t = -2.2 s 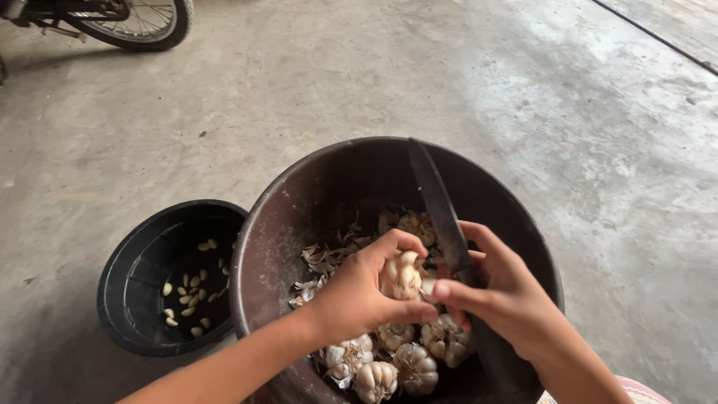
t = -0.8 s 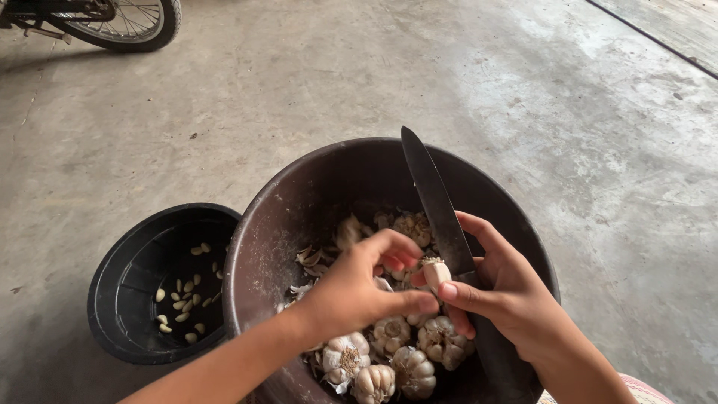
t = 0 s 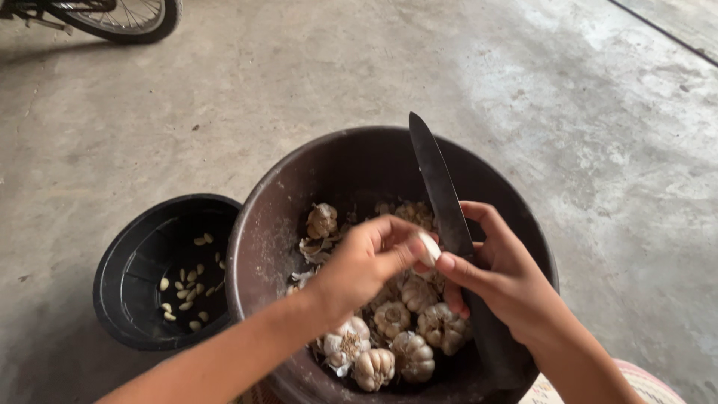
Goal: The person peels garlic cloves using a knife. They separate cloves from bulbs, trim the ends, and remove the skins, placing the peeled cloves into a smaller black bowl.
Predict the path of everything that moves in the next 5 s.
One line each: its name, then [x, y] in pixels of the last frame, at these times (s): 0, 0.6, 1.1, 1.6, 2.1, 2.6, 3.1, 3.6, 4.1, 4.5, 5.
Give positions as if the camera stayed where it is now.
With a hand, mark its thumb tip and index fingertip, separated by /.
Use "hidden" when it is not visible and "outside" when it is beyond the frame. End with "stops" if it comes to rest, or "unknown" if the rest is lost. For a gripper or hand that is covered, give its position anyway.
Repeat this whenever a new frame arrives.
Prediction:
black-handled kitchen knife: [460, 247] [428, 257] [414, 256] [415, 257] [421, 249] [433, 249] [450, 243] [453, 242] [450, 244] [420, 250] [440, 238]
single garlic clove: [429, 249] [395, 231] [396, 241] [399, 245] [413, 257] [407, 247] [408, 243] [411, 233] [396, 231] stops
left hand: [422, 245]/[427, 245] [406, 235]/[407, 221] [399, 250]/[399, 236] [407, 256]/[408, 250] [429, 268]/[418, 259] [417, 252]/[405, 245] [414, 252]/[419, 235] [415, 242]/[419, 230] [409, 247]/[399, 230] [416, 248]/[396, 242] [410, 243]/[404, 225]
right hand: [442, 256]/[444, 219] [448, 264]/[420, 233] [426, 277]/[410, 231] [434, 279]/[416, 237] [438, 273]/[424, 256] [458, 266]/[420, 247] [473, 251]/[426, 244] [475, 248]/[428, 238] [460, 241]/[440, 232] [438, 268]/[415, 234] [452, 241]/[422, 221]

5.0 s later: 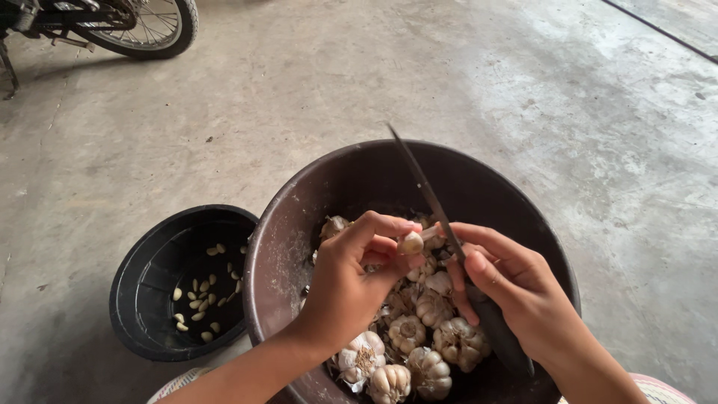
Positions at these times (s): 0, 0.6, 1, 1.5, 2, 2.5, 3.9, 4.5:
black-handled kitchen knife: [457, 250] [430, 263] [425, 268] [429, 256] [463, 243] [424, 266] [448, 249] [427, 267]
left hand: [427, 255]/[420, 237] [418, 263]/[411, 241] [423, 269]/[413, 251] [419, 262]/[405, 249] [408, 251]/[403, 240] [415, 263]/[412, 238] [417, 259]/[405, 247] [419, 265]/[407, 251]
right hand: [469, 253]/[437, 232] [457, 285]/[441, 251] [447, 291]/[424, 249] [449, 283]/[426, 239] [472, 248]/[453, 213] [444, 289]/[426, 244] [465, 267]/[441, 225] [452, 289]/[431, 246]

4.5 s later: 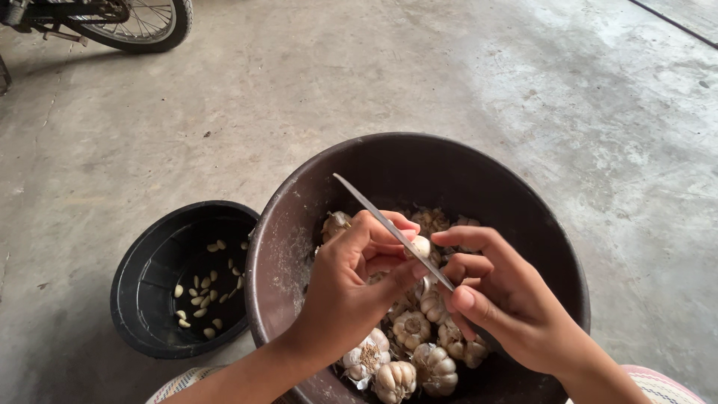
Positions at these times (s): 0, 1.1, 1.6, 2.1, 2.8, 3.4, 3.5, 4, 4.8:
black-handled kitchen knife: [431, 267] [458, 244] [455, 245] [434, 263] [442, 256] [431, 266] [430, 266] [432, 262] [461, 242]
left hand: [424, 265]/[410, 251] [418, 259]/[413, 243] [420, 263]/[415, 234] [425, 269]/[417, 244] [424, 266]/[415, 245] [424, 268]/[414, 250] [424, 267]/[413, 247] [424, 269]/[412, 246] [420, 261]/[410, 237]
right hand: [457, 289]/[434, 245] [474, 261]/[445, 223] [471, 260]/[446, 238] [457, 286]/[427, 243] [469, 276]/[435, 239] [462, 287]/[430, 240] [459, 286]/[428, 243] [461, 287]/[429, 244] [476, 257]/[447, 217]

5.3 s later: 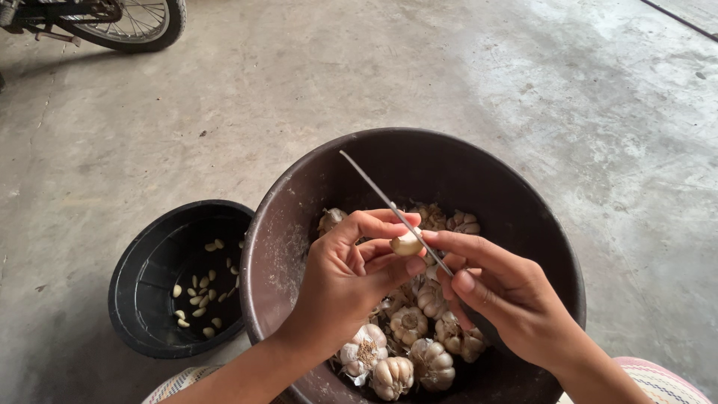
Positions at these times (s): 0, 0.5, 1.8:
black-handled kitchen knife: [432, 254] [455, 240] [429, 262]
left hand: [417, 263]/[403, 241] [415, 258]/[409, 232] [419, 265]/[418, 241]
right hand: [458, 277]/[427, 235] [472, 253]/[442, 216] [454, 280]/[432, 237]

